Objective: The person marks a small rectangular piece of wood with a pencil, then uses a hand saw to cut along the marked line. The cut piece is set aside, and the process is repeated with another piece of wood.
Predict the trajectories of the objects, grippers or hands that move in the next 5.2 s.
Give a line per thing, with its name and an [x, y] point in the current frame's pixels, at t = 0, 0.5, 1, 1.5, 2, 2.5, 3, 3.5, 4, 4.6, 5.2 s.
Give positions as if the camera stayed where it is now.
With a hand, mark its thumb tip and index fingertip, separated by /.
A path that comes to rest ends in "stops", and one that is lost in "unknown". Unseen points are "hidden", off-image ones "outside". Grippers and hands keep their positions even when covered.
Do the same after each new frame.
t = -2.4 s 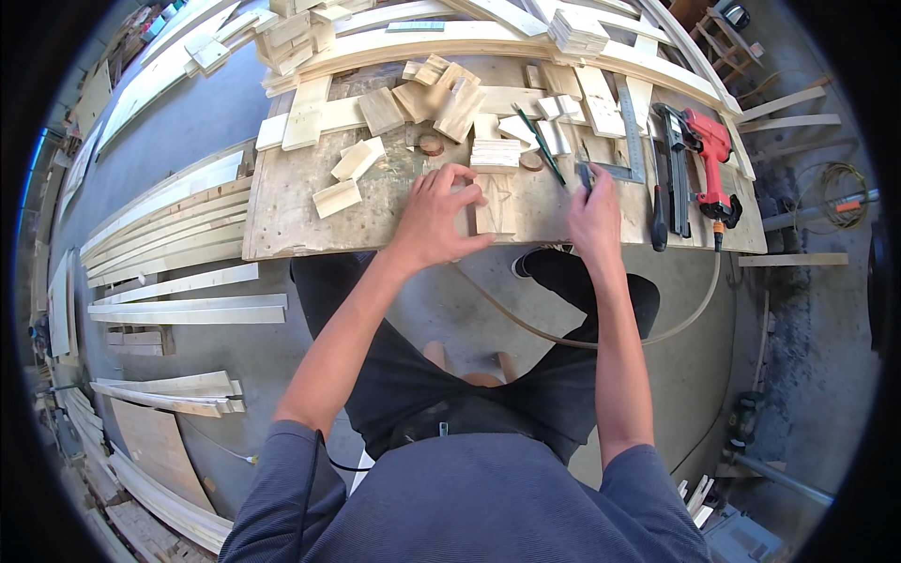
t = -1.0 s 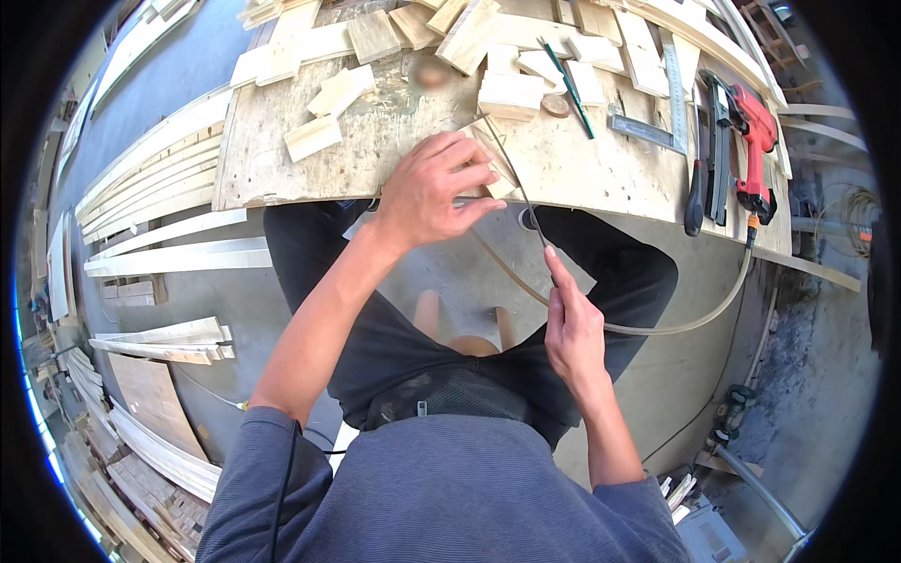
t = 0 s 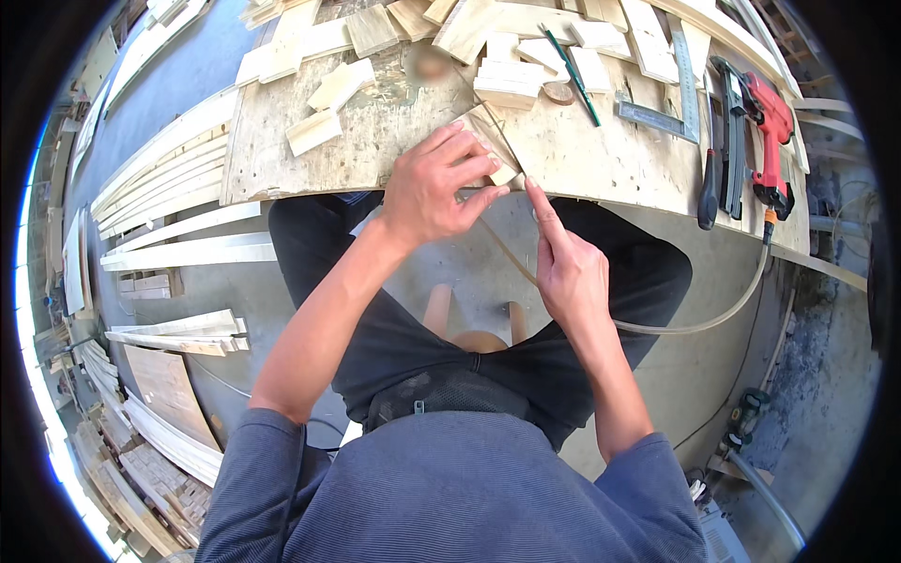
pencil-marked wood block: [493, 145] [493, 145] [492, 148] [494, 145] [495, 152] [507, 148] stops
narrow hand saw with black handle: [510, 151] [513, 148] [531, 177] [522, 162] [531, 182] [539, 177] [553, 207] [555, 204] [531, 159] [558, 219] [553, 209]
left hand: [500, 190]/[493, 167] [502, 189]/[493, 169] [500, 188]/[491, 172] [503, 189]/[494, 171] [505, 199]/[501, 184] [515, 191]/[510, 176] stops
right hand: [545, 241]/[531, 182] [545, 232]/[531, 176] [558, 258]/[547, 206] [550, 246]/[547, 195] [554, 264]/[553, 219] [559, 254]/[555, 205] [578, 284]/[568, 235] [575, 286]/[566, 233] [562, 253]/[552, 198] [573, 290]/[568, 239] [570, 289]/[566, 244]

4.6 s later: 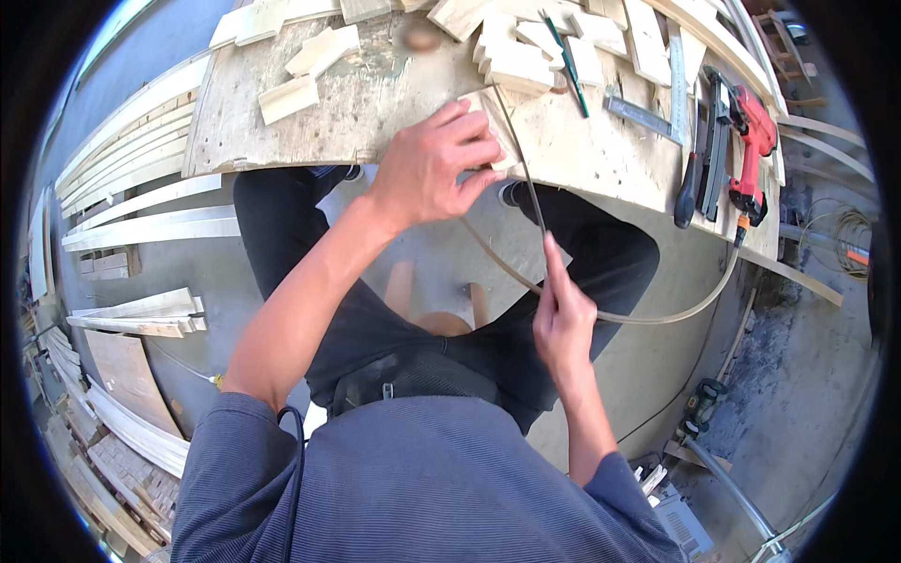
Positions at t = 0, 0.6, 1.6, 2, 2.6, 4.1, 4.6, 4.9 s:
pencil-marked wood block: [498, 128] [496, 126] [484, 136] [487, 126] [485, 125] [486, 119] [480, 115] [483, 111]
narrow hand saw with black handle: [536, 204] [531, 193] [528, 208] [523, 199] [526, 207] [522, 197] [536, 199] [502, 126]
left hand: [492, 175]/[491, 156] [491, 177]/[491, 160] [493, 183]/[481, 167] [491, 176]/[482, 154] [488, 173]/[480, 153] [483, 166]/[475, 146] [483, 160]/[477, 138] [482, 159]/[474, 138]
right hand: [547, 276]/[546, 225] [543, 274]/[542, 229] [548, 276]/[548, 229] [538, 278]/[539, 234] [547, 276]/[543, 235] [535, 270]/[537, 226] [554, 270]/[553, 227] [525, 207]/[521, 161]

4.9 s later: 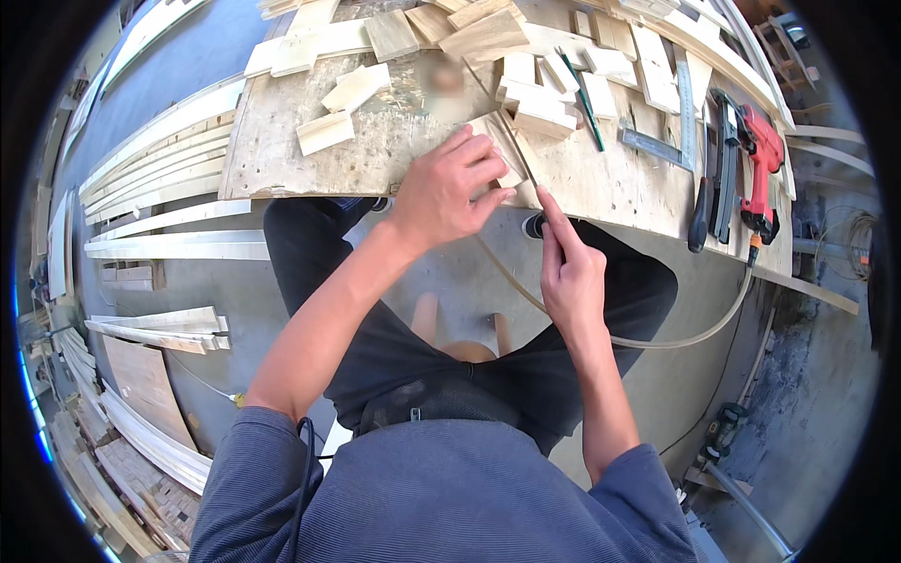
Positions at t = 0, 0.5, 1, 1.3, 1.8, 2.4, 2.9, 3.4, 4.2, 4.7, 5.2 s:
pencil-marked wood block: [507, 149] [507, 151] [504, 149] [505, 150] [500, 151] [503, 151] [513, 153] [510, 151] [512, 153] [512, 166] [509, 176]
narrow hand saw with black handle: [525, 163] [532, 181] [524, 171] [542, 209] [528, 182] [536, 200] [550, 235] [542, 209] [544, 221] [530, 179] [530, 182]
right hand: [547, 241]/[543, 197] [549, 253]/[548, 210] [541, 249]/[540, 203] [554, 278]/[555, 234] [549, 259]/[545, 214] [551, 267]/[548, 223] [559, 294]/[557, 251] [554, 278]/[553, 233] [553, 284]/[552, 240] [545, 253]/[545, 210] [535, 238]/[539, 201]

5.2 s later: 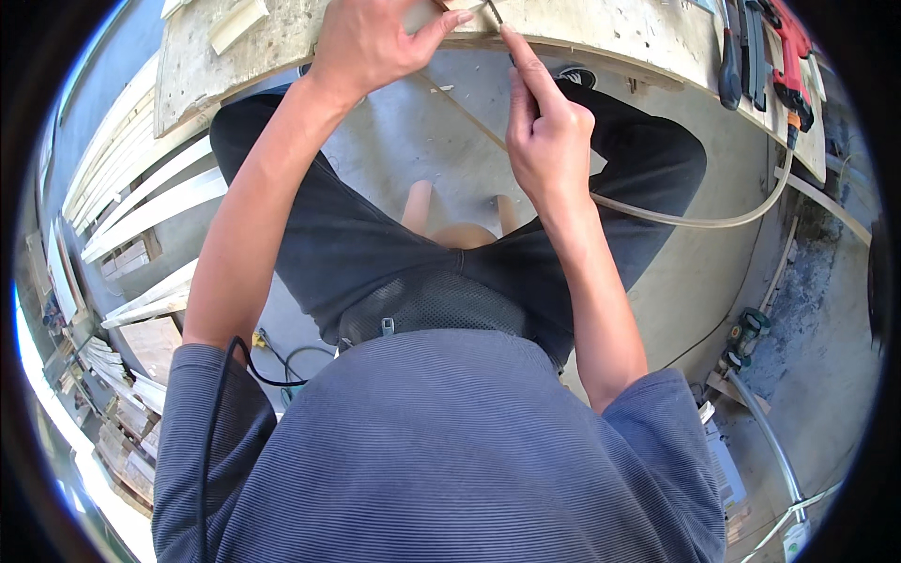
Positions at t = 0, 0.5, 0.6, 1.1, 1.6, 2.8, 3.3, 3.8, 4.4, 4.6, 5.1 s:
pencil-marked wood block: [465, 8] [465, 7] [468, 1] [472, 1] outside outside outside stops
narrow hand saw with black handle: [496, 13] [497, 25] [516, 73] [520, 75] [506, 35] [512, 57] [493, 9] outside [500, 35] [509, 52] [505, 34]
right hand: [516, 81]/[512, 32] [522, 112]/[517, 56] [530, 146]/[526, 90] [535, 137]/[528, 84] [527, 120]/[521, 67] [528, 129]/[523, 76] [521, 104]/[514, 43] [518, 81]/[512, 28] [528, 121]/[519, 64] [529, 133]/[522, 78] [529, 119]/[522, 62]

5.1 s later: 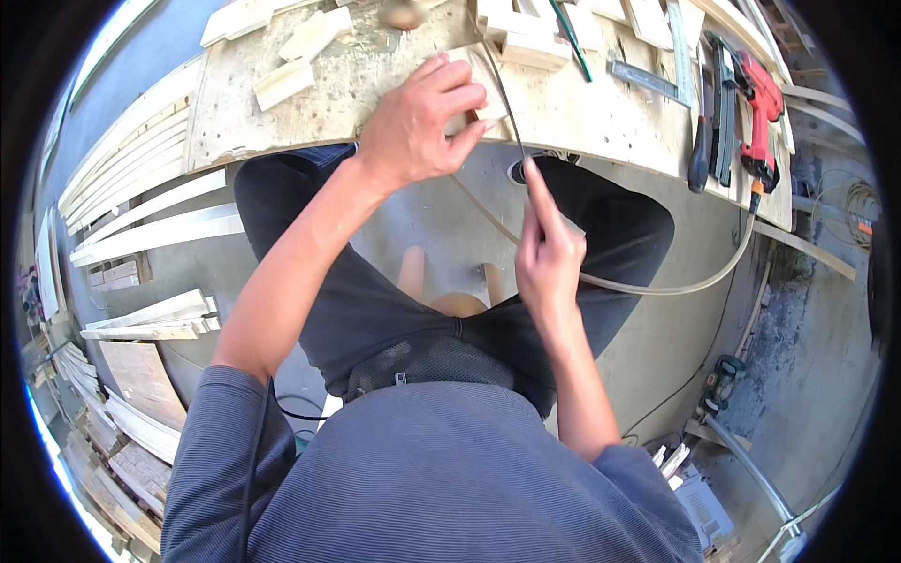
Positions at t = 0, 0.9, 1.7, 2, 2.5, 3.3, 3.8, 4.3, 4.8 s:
narrow hand saw with black handle: [517, 132] [514, 124] [526, 188] [512, 139] [498, 86] [507, 105] [504, 98] [507, 125] [590, 86]
right hand: [529, 208]/[529, 160] [520, 199]/[524, 150] [530, 258]/[536, 210] [522, 213]/[525, 161] [517, 175]/[519, 128] [523, 188]/[521, 139] [515, 176]/[516, 130] [518, 201]/[520, 151] [585, 152]/[607, 105]

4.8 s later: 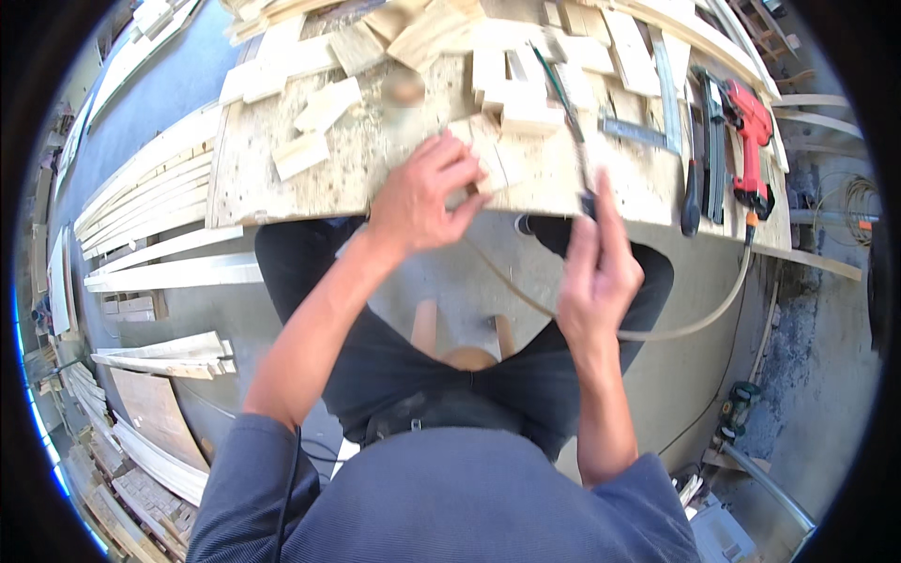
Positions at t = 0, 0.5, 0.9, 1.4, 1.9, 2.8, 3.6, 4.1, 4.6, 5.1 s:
pencil-marked wood block: [487, 155] [487, 163] [486, 167] [486, 165] [468, 169] [433, 169] [417, 177] [442, 171] [447, 160] [449, 160]
narrow hand saw with black handle: [580, 152] [636, 124] [671, 123] [663, 120] [631, 111] [511, 181] [470, 179] [446, 179] [453, 164] [452, 158]
left hand: [478, 196]/[472, 177] [492, 220]/[462, 164] [495, 220]/[460, 146] [495, 218]/[463, 138] [466, 209]/[448, 146] [390, 189]/[408, 144] [389, 197]/[396, 146] [411, 190]/[408, 180] [422, 184]/[417, 177] [424, 186]/[418, 179]
right hand: [578, 217]/[597, 169] [627, 198]/[647, 164] [653, 184]/[663, 157] [648, 181]/[657, 153] [634, 181]/[632, 148] [521, 249]/[523, 225] [480, 272]/[486, 223] [475, 259]/[466, 205] [483, 252]/[469, 187] [481, 240]/[465, 176]

